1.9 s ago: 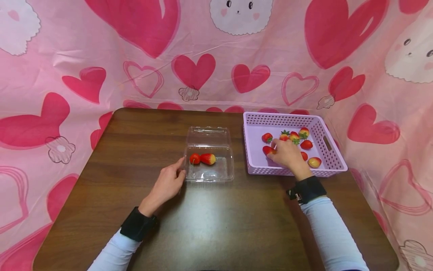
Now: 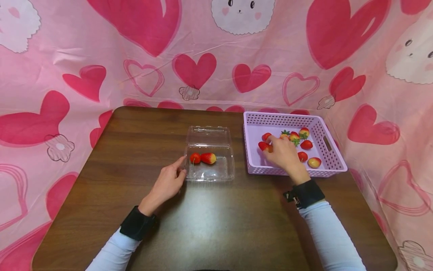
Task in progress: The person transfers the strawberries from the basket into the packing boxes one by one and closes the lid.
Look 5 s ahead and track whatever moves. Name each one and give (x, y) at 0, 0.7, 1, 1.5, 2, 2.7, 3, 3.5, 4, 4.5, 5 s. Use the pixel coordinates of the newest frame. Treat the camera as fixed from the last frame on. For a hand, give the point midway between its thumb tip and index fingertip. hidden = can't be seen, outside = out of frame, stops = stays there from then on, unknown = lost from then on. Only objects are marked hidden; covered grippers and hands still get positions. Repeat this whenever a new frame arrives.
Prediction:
large red and yellow strawberry: (265, 147) (263, 144) (261, 143) (257, 142) (255, 143) (248, 143) (244, 144) (239, 144) (232, 148) (229, 151) (224, 154)
right hand: (266, 148) (265, 145) (264, 144) (260, 144) (257, 145) (249, 145) (245, 145) (239, 147) (231, 150) (227, 153) (223, 155)

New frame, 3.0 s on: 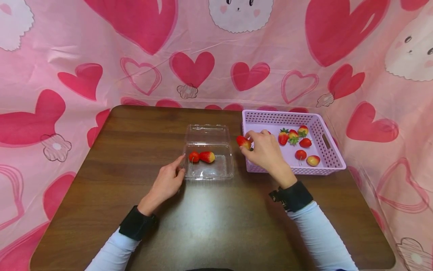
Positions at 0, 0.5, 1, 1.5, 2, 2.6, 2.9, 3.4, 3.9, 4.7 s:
large red and yellow strawberry: (243, 142) (237, 143) (231, 147) (227, 150) (223, 153) (219, 155) stops
right hand: (244, 144) (238, 146) (230, 149) (226, 152) (221, 154) (218, 156) stops

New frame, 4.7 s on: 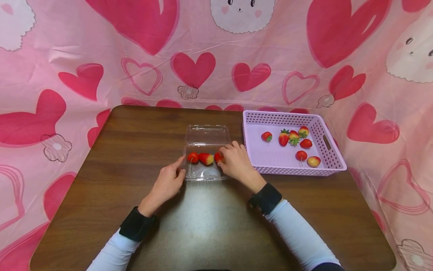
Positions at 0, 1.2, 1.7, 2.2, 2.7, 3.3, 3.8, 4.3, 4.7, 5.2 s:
right hand: (218, 160) (232, 150) (250, 146) (269, 145) (284, 148) (295, 151) (302, 154) (301, 156) (300, 157) (296, 158)

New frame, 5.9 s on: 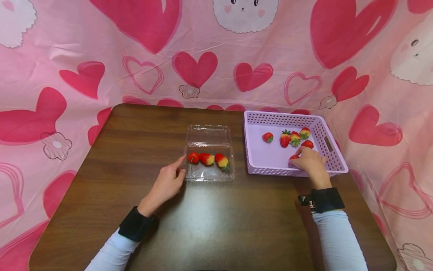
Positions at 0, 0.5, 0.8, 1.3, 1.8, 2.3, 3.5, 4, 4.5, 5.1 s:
small round red strawberry: (294, 158) (295, 158) (295, 157) (295, 154) (292, 152) (290, 151) (281, 150) (277, 149) (273, 149) (268, 149)
right hand: (296, 161) (297, 161) (297, 159) (295, 156) (292, 153) (290, 152) (281, 150) (277, 149) (272, 148) (267, 149)

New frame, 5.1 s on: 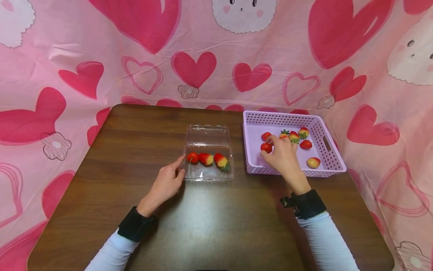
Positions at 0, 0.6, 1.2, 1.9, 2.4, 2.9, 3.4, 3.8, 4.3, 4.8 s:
small round red strawberry: (267, 148) (263, 149) (260, 147) (251, 148) (244, 150) (236, 153) (226, 158) (221, 162) (217, 167) (215, 168)
right hand: (266, 148) (261, 149) (258, 149) (249, 149) (241, 152) (233, 156) (224, 162) (219, 165) (215, 169) (213, 171)

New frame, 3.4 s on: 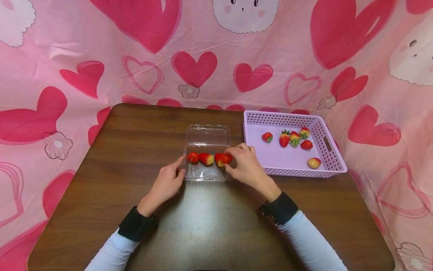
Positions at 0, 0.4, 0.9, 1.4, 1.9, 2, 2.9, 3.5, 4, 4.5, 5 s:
small round red strawberry: (227, 158) (222, 162) (218, 167) (215, 168) stops
right hand: (224, 162) (219, 165) (216, 169) (213, 171) (212, 172) (212, 172) (212, 172) (212, 171) (211, 171) (215, 164) (223, 157)

